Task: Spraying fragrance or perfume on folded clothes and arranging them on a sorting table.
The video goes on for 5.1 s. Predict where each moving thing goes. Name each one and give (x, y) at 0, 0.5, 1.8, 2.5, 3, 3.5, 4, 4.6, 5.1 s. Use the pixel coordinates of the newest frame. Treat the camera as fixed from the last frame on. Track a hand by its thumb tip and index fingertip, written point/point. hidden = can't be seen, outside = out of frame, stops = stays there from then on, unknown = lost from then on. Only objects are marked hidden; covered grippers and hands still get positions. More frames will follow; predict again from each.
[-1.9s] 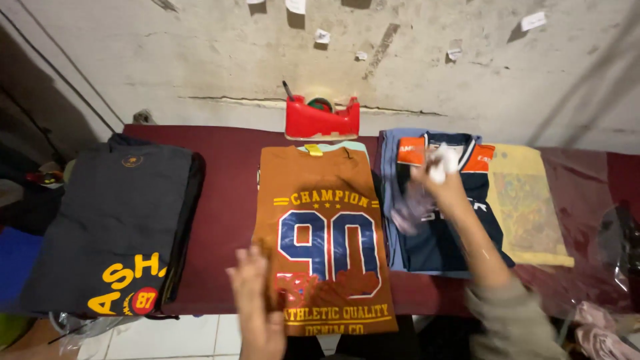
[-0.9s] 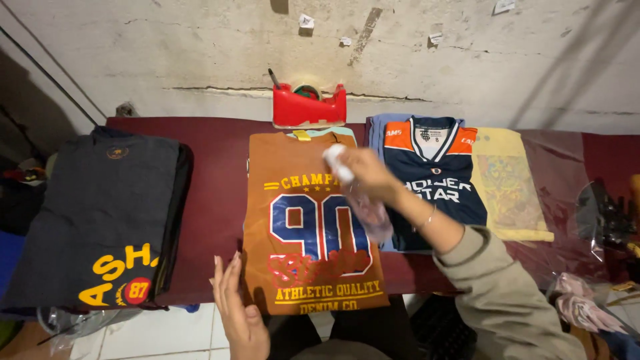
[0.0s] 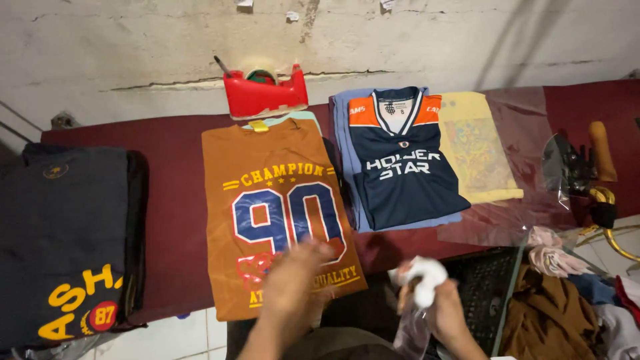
clear spray bottle with white trigger: (416, 315) (398, 311) (392, 300) (384, 267) (399, 308) (355, 332) (379, 233) (354, 178) (323, 142)
brown Champion 90 T-shirt: (278, 215) (273, 212) (277, 215) (265, 212) (278, 213) (266, 210) (276, 215) (287, 202) (287, 202)
left hand: (331, 288)/(318, 248) (319, 275)/(326, 245) (325, 280)/(338, 247) (294, 266)/(286, 235) (329, 287)/(340, 240) (297, 262)/(302, 220) (314, 283)/(326, 233) (310, 290)/(290, 229) unknown
right hand: (449, 285)/(406, 268) (392, 311)/(387, 269) (384, 292)/(382, 258) (368, 267)/(365, 243) (385, 308)/(382, 291) (352, 326)/(347, 305) (360, 223)/(356, 209) (330, 160)/(316, 154) (321, 137)/(328, 120)

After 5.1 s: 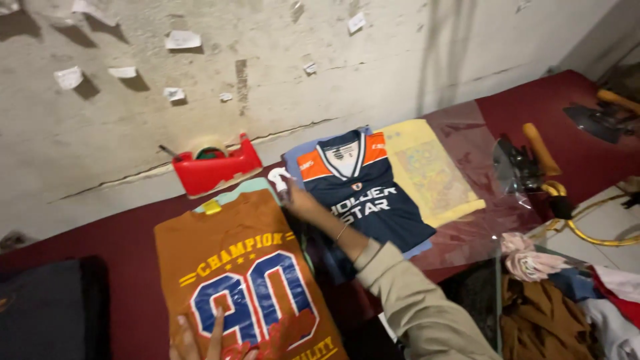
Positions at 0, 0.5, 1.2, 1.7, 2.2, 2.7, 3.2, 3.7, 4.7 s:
folded clothes bundle with navy Holder Star jersey: (362, 202) (362, 202) (362, 202) (362, 202) (362, 202) (362, 202) (359, 195) (367, 212) (334, 202)
right hand: (283, 196)/(287, 178) (428, 204)/(422, 202) (309, 166)/(305, 148) (356, 167)/(356, 149) (445, 185)/(429, 178) (424, 267)/(418, 254) (409, 240)/(389, 231) (364, 212)/(345, 208) (361, 270)/(339, 268)

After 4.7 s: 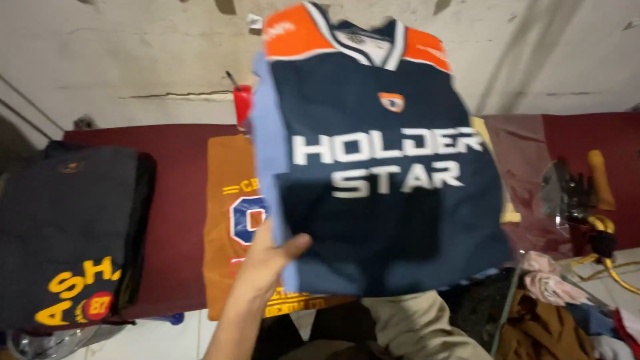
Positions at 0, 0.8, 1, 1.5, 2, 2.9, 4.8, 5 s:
clear spray bottle with white trigger: hidden hidden hidden hidden hidden hidden (359, 206) (366, 263)
folded clothes bundle with navy Holder Star jersey: (380, 160) (271, 209) (269, 209) (272, 230) (269, 231) (258, 229) stops
left hand: (310, 245)/(289, 200) (206, 262)/(213, 253) (205, 259)/(196, 238) (209, 294)/(194, 256) outside/(223, 314) (254, 273)/(197, 236) unknown
right hand: (384, 238)/(361, 231) (352, 213)/(322, 211) (342, 238)/(333, 227) (344, 273)/(338, 241) (342, 314)/(341, 269) (213, 221)/(202, 188) (351, 181)/(355, 172) (350, 237)/(346, 226)

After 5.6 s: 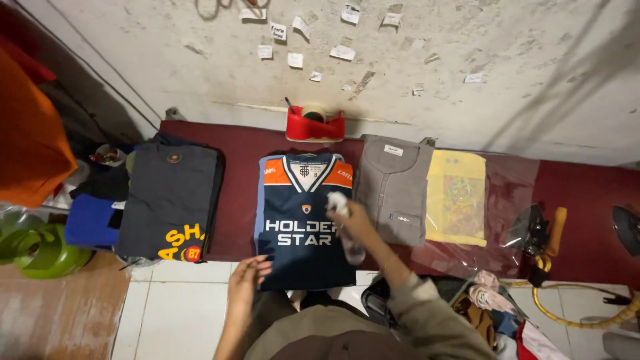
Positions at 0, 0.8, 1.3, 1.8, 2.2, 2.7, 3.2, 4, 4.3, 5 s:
clear spray bottle with white trigger: (347, 232) (402, 291) (393, 289) (375, 273) (380, 291) (381, 267) (403, 286) (382, 247) (385, 308) (410, 289)
folded clothes bundle with navy Holder Star jersey: (304, 226) (304, 226) (311, 228) (314, 229) (316, 229) (318, 228) (316, 227) (307, 225) (308, 226) (304, 223)
left hand: (254, 260)/(263, 258) (358, 295)/(359, 278) (322, 253)/(323, 246) (318, 254)/(317, 244) (328, 260)/(329, 251) (355, 284)/(361, 271) (330, 273)/(340, 252) (307, 255)/(306, 244) (327, 270)/(335, 250) (323, 274)/(338, 257)
right hand: (328, 217)/(327, 208) (386, 286)/(388, 266) (373, 277)/(379, 260) (344, 276)/(350, 262) (359, 293)/(364, 278) (371, 277)/(365, 249) (389, 282)/(381, 264) (369, 247)/(368, 241) (369, 312)/(365, 297) (401, 280)/(393, 257)

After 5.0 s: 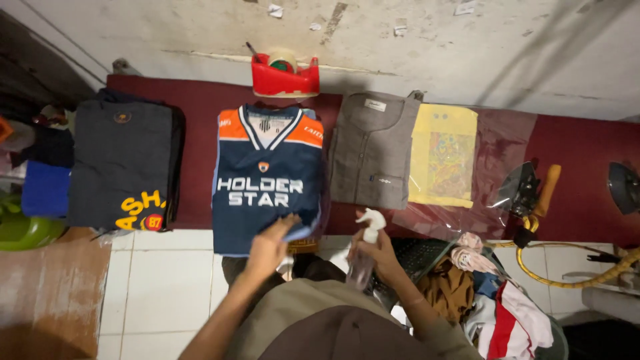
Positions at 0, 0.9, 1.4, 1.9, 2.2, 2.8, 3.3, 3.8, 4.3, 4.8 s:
clear spray bottle with white trigger: (364, 252) (313, 219) (290, 148) (347, 257) (368, 247) (326, 193) (334, 172) (324, 118) stops
folded gray shirt: (373, 150) (373, 150) (373, 150) (373, 150) (373, 150) (373, 150) (373, 150) (373, 150) (372, 146) (381, 183)
left hand: (281, 238)/(297, 219) (304, 250)/(312, 229) (257, 229)/(258, 214) (281, 132)/(289, 114) (299, 123)/(303, 112) (258, 170)/(263, 160) (302, 175)/(301, 137) (314, 185)/(307, 149) (341, 187)/(341, 200) (372, 208)/(372, 191)
right hand: (362, 241)/(357, 218) (303, 226)/(296, 211) (275, 131)/(273, 122) (334, 257)/(329, 245) (359, 232)/(359, 209) (328, 160)/(329, 143) (341, 142)/(348, 131) (372, 186)/(381, 183) (379, 193)/(377, 191) (392, 228)/(390, 220)

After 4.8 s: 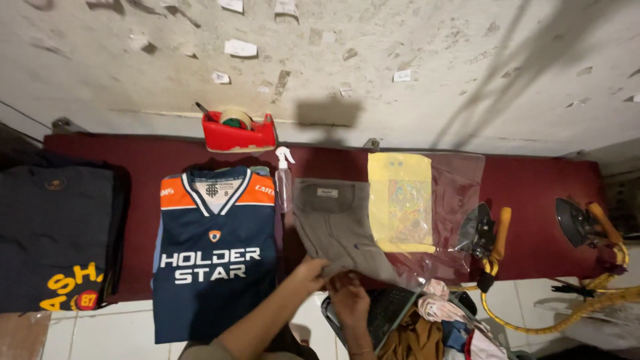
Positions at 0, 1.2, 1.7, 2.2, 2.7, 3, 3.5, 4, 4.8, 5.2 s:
clear spray bottle with white trigger: (284, 182) (284, 182) (284, 182) (284, 182) (276, 161) (290, 179) (317, 237) (346, 260) (213, 288) outside
folded gray shirt: (340, 232) (230, 237) (225, 249) (225, 245) stops
left hand: (332, 260)/(331, 241) (179, 312)/(187, 284) (181, 292)/(181, 289) (171, 294)/(148, 273) (241, 297)/(233, 254) (242, 299)/(234, 254) outside unknown
right hand: (352, 281)/(349, 272) (272, 214)/(257, 211) (265, 284)/(264, 277) (269, 291)/(274, 281) (281, 168)/(289, 152) (294, 179)/(303, 152) (326, 217)/(342, 205) (360, 238)/(352, 245) (252, 243)/(254, 239) outside/(266, 354)

